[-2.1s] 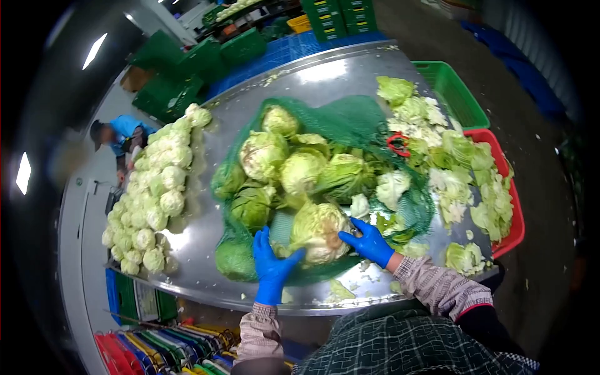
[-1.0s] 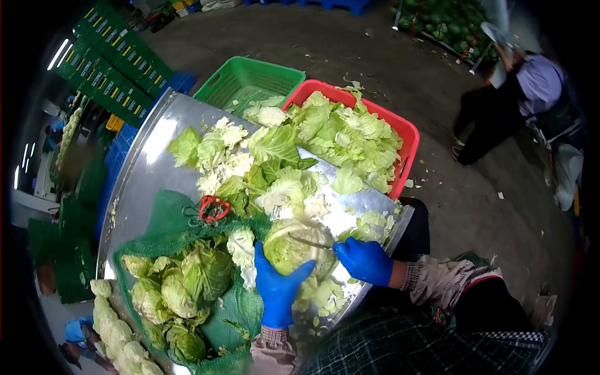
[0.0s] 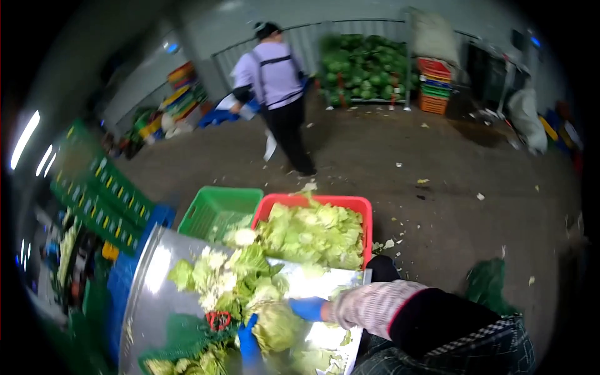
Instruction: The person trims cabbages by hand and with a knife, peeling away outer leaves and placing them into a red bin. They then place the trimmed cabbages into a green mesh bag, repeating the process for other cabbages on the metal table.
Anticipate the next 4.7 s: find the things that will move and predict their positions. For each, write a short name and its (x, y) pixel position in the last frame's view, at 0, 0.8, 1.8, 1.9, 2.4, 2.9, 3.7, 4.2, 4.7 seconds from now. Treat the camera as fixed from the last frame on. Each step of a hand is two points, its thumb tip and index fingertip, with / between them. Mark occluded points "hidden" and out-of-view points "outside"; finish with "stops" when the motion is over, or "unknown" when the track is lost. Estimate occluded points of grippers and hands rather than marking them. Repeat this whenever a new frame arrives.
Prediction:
pale green cabbage head: (277, 326) (267, 336) (308, 333) (306, 331) (301, 322) (301, 320) (302, 326) (306, 333) (296, 342)
small knife: hidden (280, 314) (290, 295) (291, 298) (301, 291) (300, 287) hidden hidden hidden
large green outer cabbage leaf: hidden hidden hidden (301, 366) (223, 330) stops
left hand: (253, 318)/(254, 315) (248, 329)/(229, 324) (286, 334)/(268, 329) (264, 333)/(256, 332) (311, 333)/(272, 320) (314, 334)/(275, 321) (311, 329)/(276, 317) (321, 337)/(277, 337) (304, 346)/(266, 341)
right hand: (287, 303)/(292, 311) (296, 325)/(291, 321) (303, 315)/(302, 295) (309, 326)/(307, 298) (309, 301)/(307, 289) (306, 296)/(314, 293) (324, 320)/(322, 303) (315, 301)/(315, 296) (311, 325)/(307, 316)

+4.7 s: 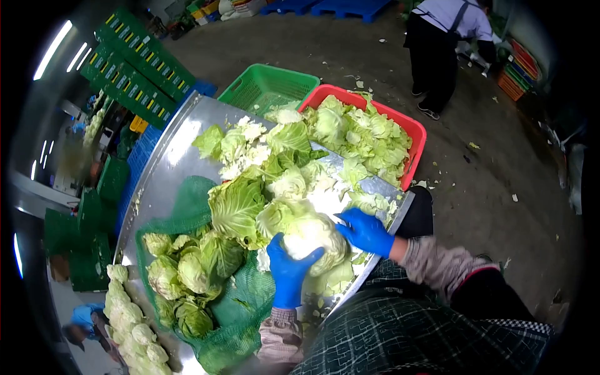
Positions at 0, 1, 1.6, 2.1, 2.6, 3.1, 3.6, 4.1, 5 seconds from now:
pale green cabbage head: (314, 242) (317, 240) (317, 236) (304, 236) (316, 237) (322, 234) (322, 235) (308, 258) (304, 269)
small knife: hidden (304, 157) (312, 186) (320, 212) hidden hidden hidden (322, 159) (297, 257)
left hand: (322, 250)/(281, 231) (325, 261)/(289, 225) (342, 248)/(293, 220) (317, 239)/(281, 238) (330, 255)/(286, 223) (337, 250)/(294, 218) (338, 251)/(292, 219) (323, 271)/(279, 258) (322, 288)/(277, 260)
right hand: (338, 228)/(337, 217) (303, 168)/(307, 154) (330, 227)/(340, 207) (323, 217)/(326, 199) (326, 181)/(334, 167) (349, 202)/(361, 202) (316, 204)/(327, 194) (325, 175)/(335, 164) (304, 266)/(305, 245)

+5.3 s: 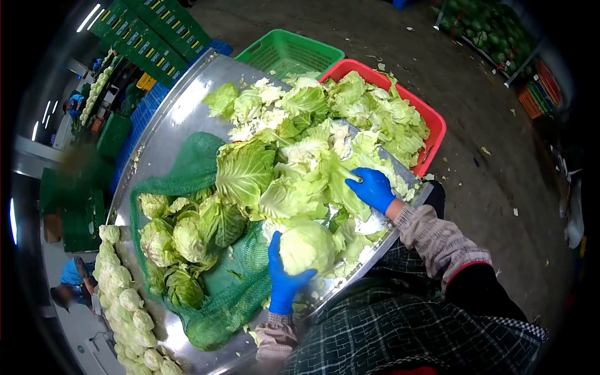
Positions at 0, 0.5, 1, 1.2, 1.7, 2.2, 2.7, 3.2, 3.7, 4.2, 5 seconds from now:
pale green cabbage head: (307, 248) (307, 250) (290, 245) (286, 250) (317, 239) (321, 242) (311, 232) (318, 227) (313, 213) (310, 220) (317, 243)
small knife: (308, 231) (309, 224) (302, 217) (339, 169) (323, 202) (321, 210) (310, 191) (323, 215) (317, 204) (316, 216) (337, 156)
left hand: (318, 269)/(279, 234) (314, 269)/(278, 233) (268, 268)/(264, 241) (260, 272)/(260, 247) (330, 255)/(295, 233) (329, 259)/(296, 231) (302, 230)/(286, 223) (337, 247)/(288, 214) (335, 232)/(285, 202) (328, 238)/(276, 210) (324, 257)/(283, 227)
right hand: (345, 183)/(354, 177) (319, 241)/(318, 223) (313, 246)/(310, 207) (337, 196)/(335, 193) (332, 236)/(334, 217) (334, 212)/(334, 208) (318, 218)/(322, 204) (338, 229)/(339, 201) (329, 214)/(335, 192) (334, 223)/(331, 196) (336, 169)/(345, 169)

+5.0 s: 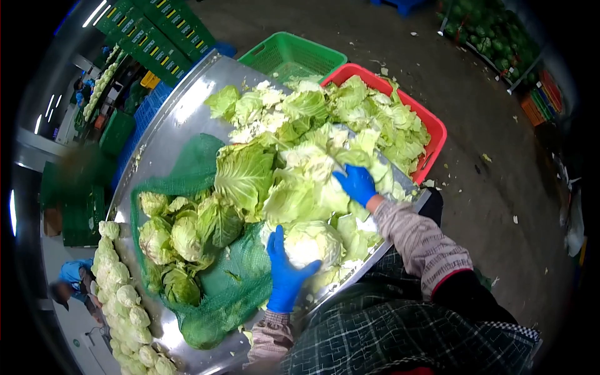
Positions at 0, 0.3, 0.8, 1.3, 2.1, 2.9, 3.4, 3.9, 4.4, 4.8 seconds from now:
pale green cabbage head: (312, 247) (316, 249) (326, 254) (327, 256) (326, 238) (325, 257) (314, 259) (312, 258) (315, 249) (313, 237)
small knife: (335, 160) (309, 230) hidden hidden (316, 190) (348, 200) (325, 201) (350, 182) (330, 201) (317, 218)
left hand: (319, 260)/(278, 230) (333, 266)/(285, 229) (339, 277)/(292, 237) (336, 282)/(295, 242) (309, 262)/(276, 234) (334, 275)/(300, 245) (323, 267)/(283, 246) (277, 258)/(295, 243) (320, 259)/(288, 235) (334, 256)/(287, 223)
right hand: (334, 174)/(343, 174) (322, 242)/(319, 210) (311, 239)/(311, 225) (329, 208)/(340, 209) (314, 213)/(324, 197) (334, 202)/(345, 210) (330, 221)/(330, 221) (344, 205)/(347, 211) (325, 223)/(325, 223) (328, 234)/(329, 206)

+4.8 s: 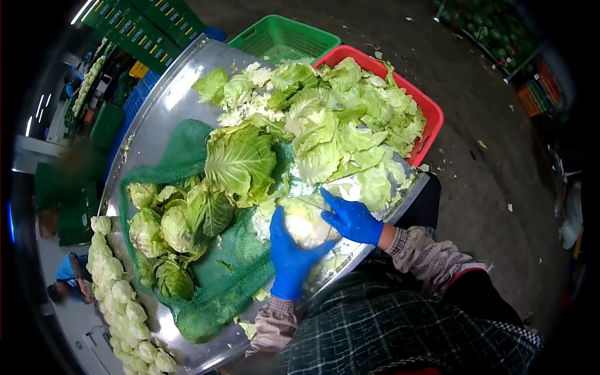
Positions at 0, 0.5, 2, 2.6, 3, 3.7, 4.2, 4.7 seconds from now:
pale green cabbage head: (308, 223) (303, 214) (305, 225) (308, 236) (289, 254) (290, 246) (278, 244) (256, 217)
small knife: (311, 203) hidden (302, 198) hidden hidden (301, 227) (300, 180) hidden
left hand: (331, 243)/(280, 209) (321, 236)/(274, 203) (325, 241)/(278, 216) (324, 253)/(279, 221) (293, 250)/(264, 238) (285, 259)/(261, 232) (235, 262)/(249, 226) (224, 234)/(237, 202)
right hand: (323, 220)/(324, 190) (313, 193)/(315, 179) (310, 223)/(311, 191) (305, 216)/(309, 194) (309, 187)/(320, 160) (310, 246)/(306, 216) (308, 227)/(308, 169) (296, 250)/(292, 182)

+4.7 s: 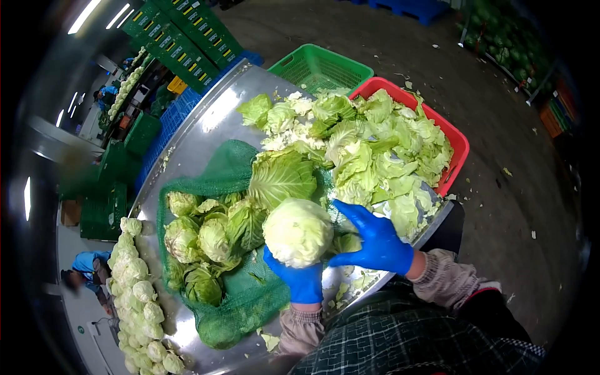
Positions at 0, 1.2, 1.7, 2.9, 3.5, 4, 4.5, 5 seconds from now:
pale green cabbage head: (298, 232) (345, 243) (347, 247) (351, 260) (323, 255) (338, 245) (336, 232) (344, 230)
small knife: hidden (346, 244) hidden (369, 200) (371, 181) (342, 234) (352, 219) (350, 223)
left hand: (268, 244)/(281, 218) (362, 256)/(320, 240) (366, 259)/(325, 245) (357, 280)/(326, 255) (327, 268)/(299, 249) (358, 263)/(316, 235) (350, 246)/(313, 226) (361, 244)/(320, 219)
right hand: (333, 262)/(336, 202) (361, 253)/(362, 220) (350, 230)/(352, 218) (357, 214)/(358, 204) (366, 201)/(369, 203) (354, 246)/(355, 219) (358, 232)/(358, 221) (377, 232)/(372, 224)

